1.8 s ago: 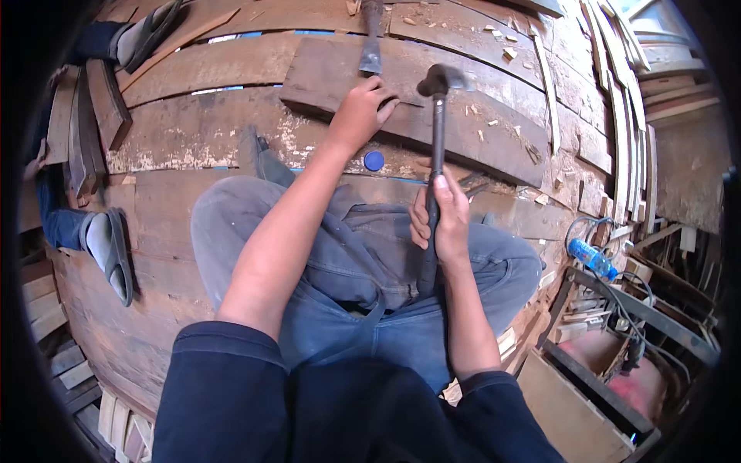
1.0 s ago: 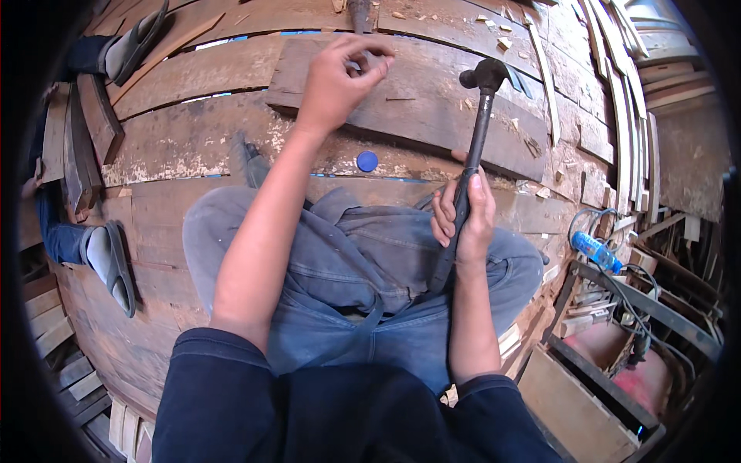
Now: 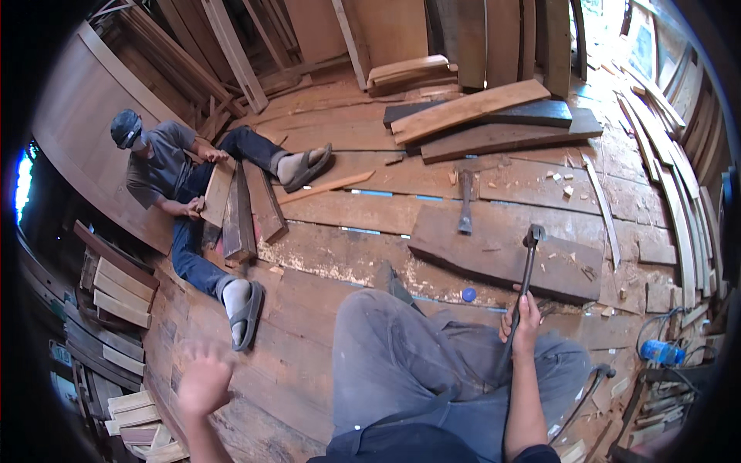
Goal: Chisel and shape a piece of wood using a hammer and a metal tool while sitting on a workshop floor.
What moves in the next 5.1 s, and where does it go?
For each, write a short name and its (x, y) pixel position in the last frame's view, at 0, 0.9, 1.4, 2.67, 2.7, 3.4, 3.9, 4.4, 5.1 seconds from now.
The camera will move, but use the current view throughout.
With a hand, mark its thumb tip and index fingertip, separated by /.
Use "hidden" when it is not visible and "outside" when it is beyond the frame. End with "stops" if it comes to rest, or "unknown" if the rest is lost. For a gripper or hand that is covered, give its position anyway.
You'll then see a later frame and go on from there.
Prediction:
claw hammer with black handle: (523, 292) (520, 302) (506, 299) (512, 295) (512, 294) (524, 294) stops
thin metal nail: (491, 249) (491, 249) (489, 252) (491, 256) (491, 256) (509, 271) hidden hidden hidden
left hand: (245, 397)/(235, 363) (475, 258)/(475, 241) (480, 251)/(478, 237) (482, 259)/(479, 237) (482, 259)/(479, 237) (499, 266)/(499, 239) (494, 271)/(490, 273) (480, 262)/(480, 264) (487, 263)/(490, 257)
right hand: (524, 295)/(514, 287) (520, 301)/(513, 292) (507, 302)/(501, 294) (512, 299)/(507, 289) (510, 300)/(507, 289) (526, 287)/(542, 273) (662, 329)/(660, 322) (692, 352)/(690, 352) (587, 281)/(590, 278)

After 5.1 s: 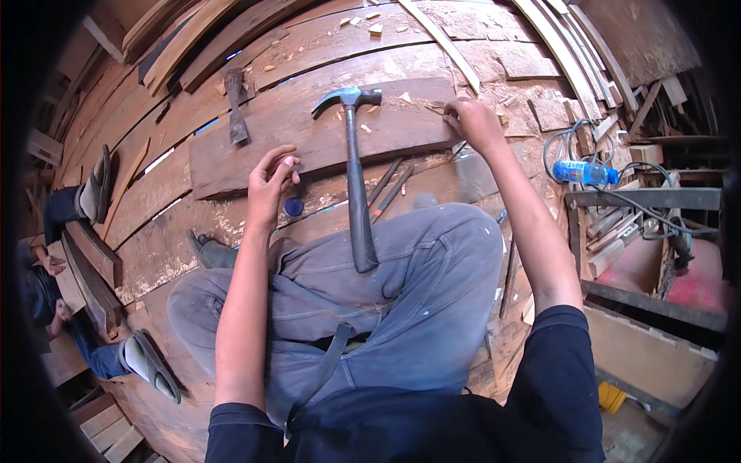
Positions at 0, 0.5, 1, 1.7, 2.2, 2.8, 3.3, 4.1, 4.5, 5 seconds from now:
claw hammer with black handle: (355, 177) (355, 177) (355, 177) (355, 177) (365, 177) (340, 205) (344, 197) (349, 201) (344, 193) (339, 200)
thin metal nail: hidden (311, 129) (305, 125) (306, 150) (299, 147) (294, 151) (301, 144) (295, 144) (293, 142) (310, 150)
left hand: (291, 158)/(294, 149) (312, 150)/(309, 135) (303, 150)/(301, 137) (296, 158)/(291, 152) (290, 154)/(286, 150) (292, 155)/(287, 150) (293, 151)/(289, 147) (291, 153)/(285, 152) stops
right hand: (446, 117)/(449, 112) (317, 139)/(315, 141) (306, 137)/(310, 131) (329, 140)/(326, 125) (354, 187)/(361, 162) (344, 221)/(344, 203) (347, 226)/(348, 199) (346, 223)/(350, 195) (344, 221)/(348, 192) (338, 221)/(340, 197)

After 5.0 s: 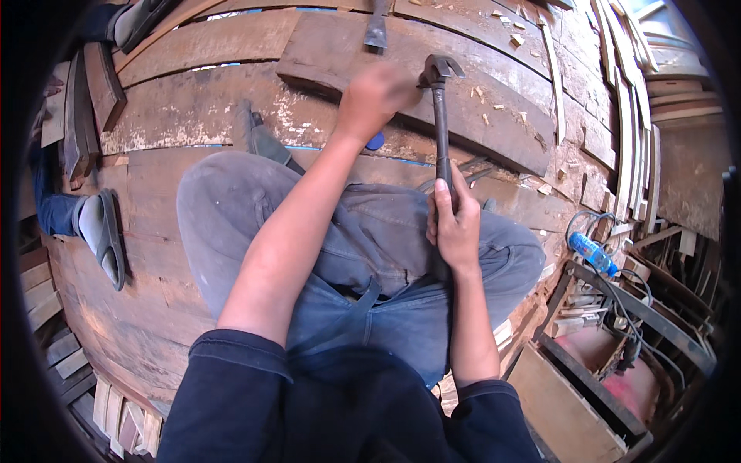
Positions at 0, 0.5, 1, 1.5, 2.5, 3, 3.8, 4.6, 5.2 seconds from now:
claw hammer with black handle: (443, 166) (453, 163) (455, 158) (455, 158) (455, 158) (455, 158) (461, 156) (484, 165) (450, 168)
thin metal nail: (436, 102) (454, 124) (473, 148) hidden hidden hidden hidden hidden hidden
thin metal nail: hidden hidden hidden hidden hidden (516, 117) (412, 84) stops
left hand: (407, 89)/(402, 83) (406, 89)/(404, 80) (456, 138)/(459, 121) (432, 96)/(436, 83) (409, 101)/(416, 93) (430, 102)/(433, 95) (408, 83)/(404, 72) (391, 81)/(389, 75) (394, 84)/(392, 74)
right hand: (438, 184)/(441, 161) (444, 180)/(463, 152) (474, 172)/(494, 152) (607, 253)/(611, 249) (556, 167)/(558, 163) (523, 135)/(528, 133) (439, 182)/(473, 161) (482, 183)/(474, 159) (449, 189)/(447, 165)

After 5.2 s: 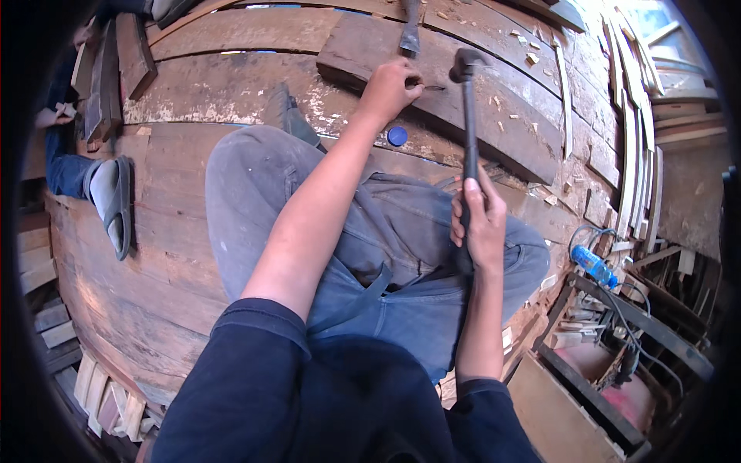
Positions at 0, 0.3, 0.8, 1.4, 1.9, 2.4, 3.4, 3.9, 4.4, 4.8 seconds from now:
claw hammer with black handle: (470, 162) (462, 161) (485, 147) (485, 152) (476, 155) (474, 158) (483, 151) (458, 157) (470, 150) (465, 152)
left hand: (422, 85)/(420, 77) (420, 85)/(418, 77) (429, 81)/(427, 72) (429, 88)/(430, 71) (428, 79)/(427, 64) (428, 81)/(427, 63) (430, 81)/(426, 64) (427, 82)/(424, 66) (429, 79)/(424, 62) (422, 85)/(419, 70)
right hand: (469, 180)/(467, 161) (465, 180)/(463, 161) (483, 176)/(478, 151) (484, 175)/(481, 154) (478, 174)/(466, 159) (475, 176)/(465, 159) (478, 179)/(478, 157) (458, 174)/(457, 156) (469, 173)/(470, 151) (459, 173)/(459, 153)

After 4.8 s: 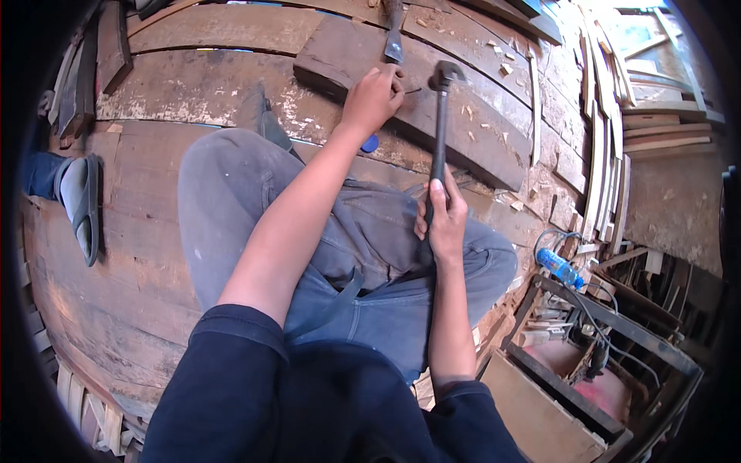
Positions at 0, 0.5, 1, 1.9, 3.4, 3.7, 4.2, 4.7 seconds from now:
claw hammer with black handle: (439, 160) (453, 158) (455, 161) (450, 162) (455, 168) (448, 164) stops
thin metal nail: (412, 90) (426, 95) (417, 98) (417, 102) (416, 105) (468, 154) hidden hidden
left hand: (399, 91)/(397, 76) (414, 95)/(422, 73) (405, 92)/(412, 71) (405, 97)/(410, 80) (406, 97)/(418, 81) (455, 152)/(464, 136) (461, 165)/(458, 166) (421, 109)/(416, 111)
right hand: (433, 180)/(432, 160) (438, 175)/(466, 159) (442, 173)/(461, 156) (446, 197)/(448, 167) (439, 190)/(469, 169) (474, 200)/(498, 177) (585, 278)/(590, 275) (590, 292)/(596, 284)

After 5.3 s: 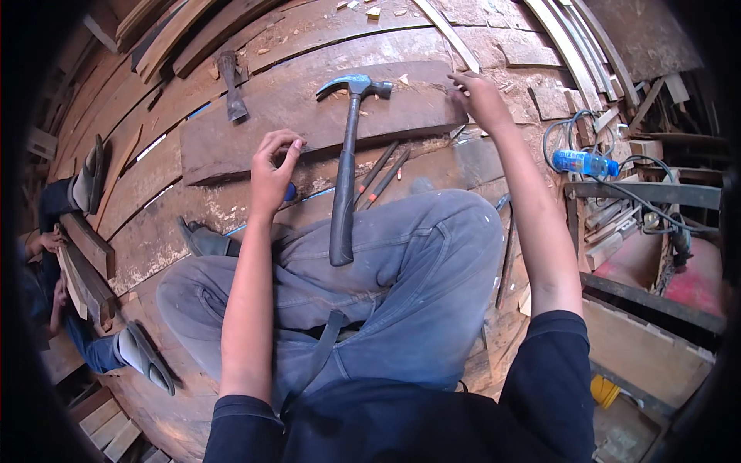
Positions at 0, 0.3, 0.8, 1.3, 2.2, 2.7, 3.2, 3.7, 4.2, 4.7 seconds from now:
thin metal nail: hidden hidden (440, 90) (594, 117) hidden hidden hidden hidden hidden hidden
right hand: (453, 90)/(452, 77) (444, 92)/(444, 86) (447, 98)/(447, 88) (595, 120)/(600, 119) (622, 170)/(621, 165) (493, 101)/(492, 90) (449, 90)/(451, 87) (455, 98)/(459, 95) (445, 86)/(447, 83) (445, 88)/(452, 86)

